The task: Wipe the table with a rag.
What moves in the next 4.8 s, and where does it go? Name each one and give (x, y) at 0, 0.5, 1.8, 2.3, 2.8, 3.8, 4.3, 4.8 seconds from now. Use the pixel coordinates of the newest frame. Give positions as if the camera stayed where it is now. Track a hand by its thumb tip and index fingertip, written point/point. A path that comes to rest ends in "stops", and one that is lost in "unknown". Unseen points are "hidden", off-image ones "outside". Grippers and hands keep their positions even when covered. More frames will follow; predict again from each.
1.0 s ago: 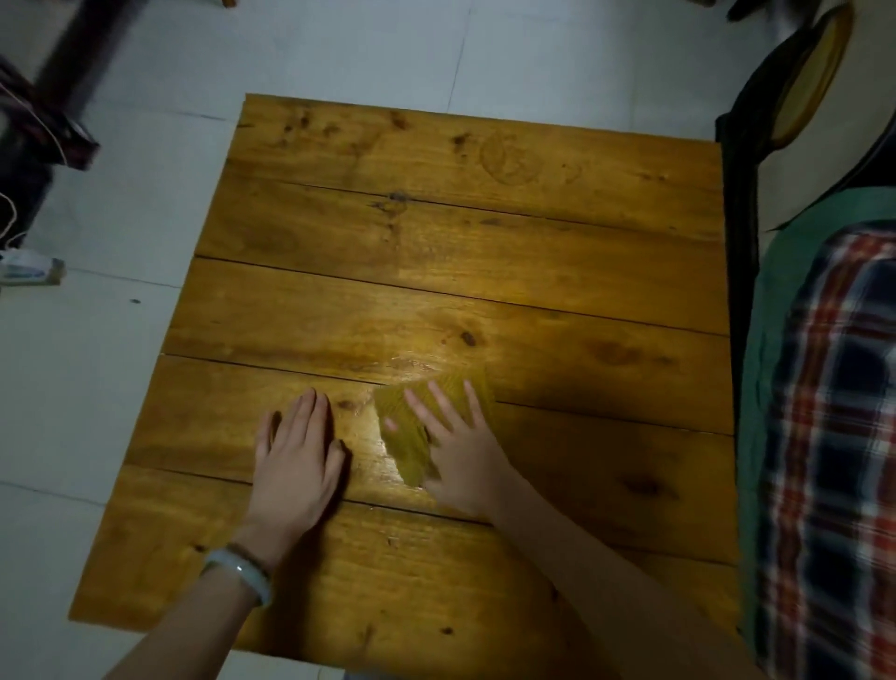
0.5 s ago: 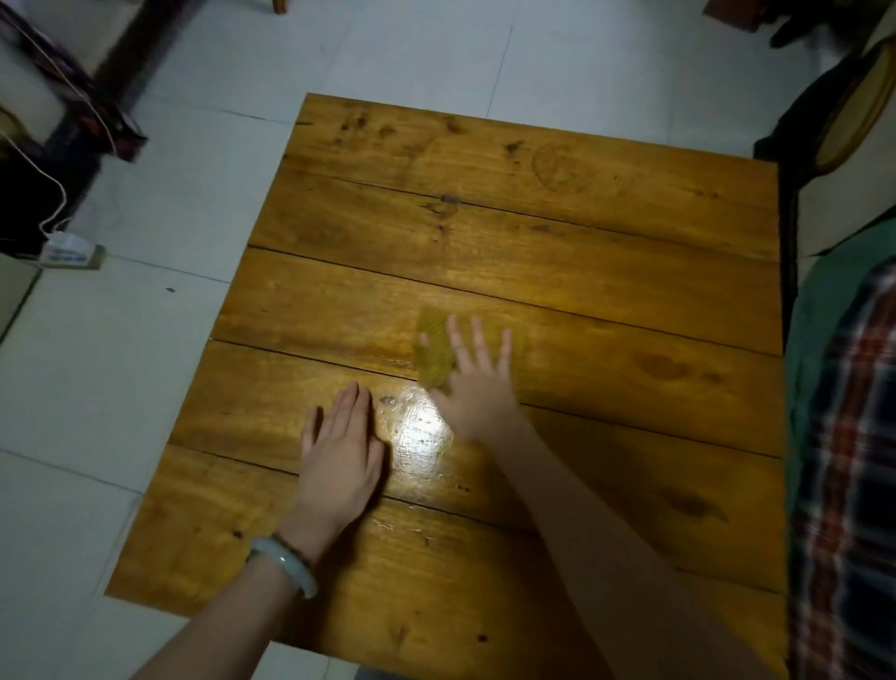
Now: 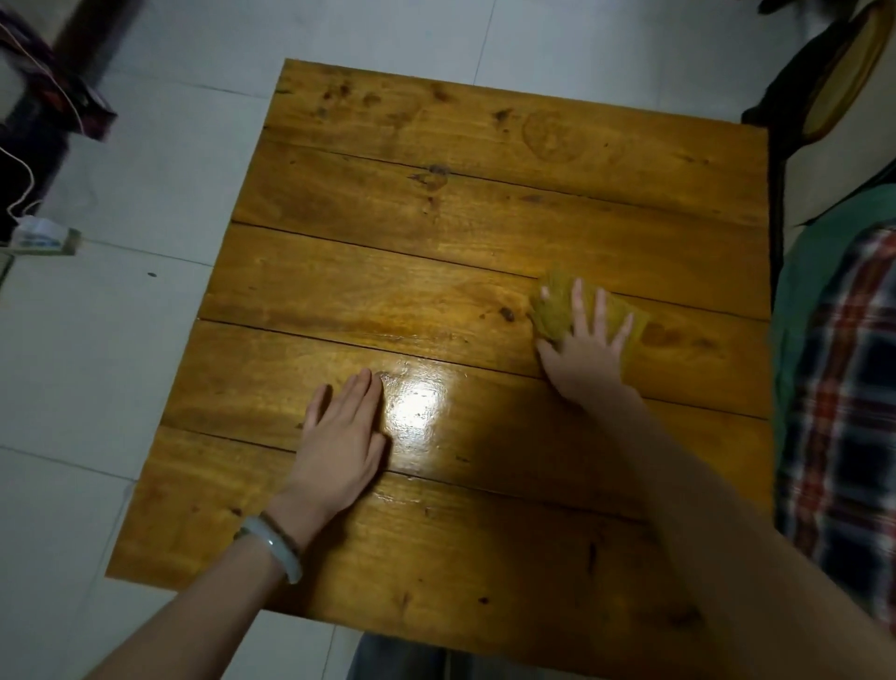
yellow-green rag: (588, 325) (639, 472) (383, 439) (369, 439) (532, 290) (487, 426) (555, 356) (492, 467)
left hand: (381, 425)/(376, 370) (374, 430)/(376, 374) (312, 485)/(309, 438) (298, 475)/(281, 414) (359, 461)/(346, 405) (393, 481)/(388, 427) (397, 481)/(387, 427) (417, 473)/(411, 427)
right hand: (536, 334)/(549, 283) (595, 502)/(580, 438) (385, 499)/(356, 452) (356, 507)/(359, 465) (479, 306)/(491, 271) (441, 469)/(447, 411) (494, 375)/(513, 327) (447, 546)/(447, 466)

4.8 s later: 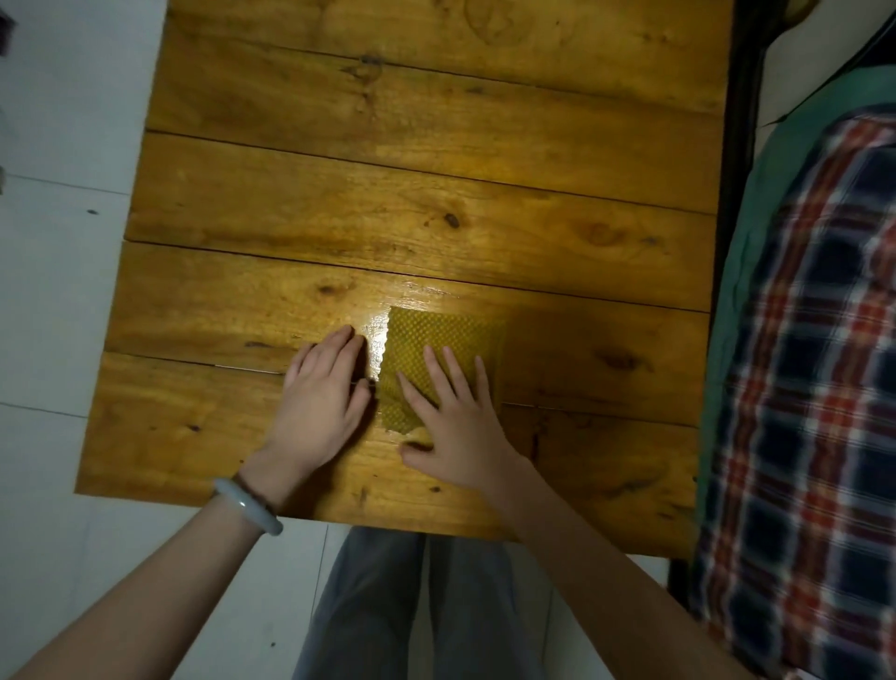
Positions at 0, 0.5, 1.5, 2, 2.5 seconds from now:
yellow-green rag: (441, 372) (448, 369) (610, 131) (662, 56) (671, 43)
left hand: (364, 379)/(358, 337) (405, 349)/(384, 345) (554, 117)/(550, 109) (622, 34)/(620, 17) (630, 45)/outside
right hand: (400, 444)/(397, 373) (488, 358)/(509, 338) (668, 118)/(673, 117) (719, 35)/(722, 32) (710, 48)/(720, 14)

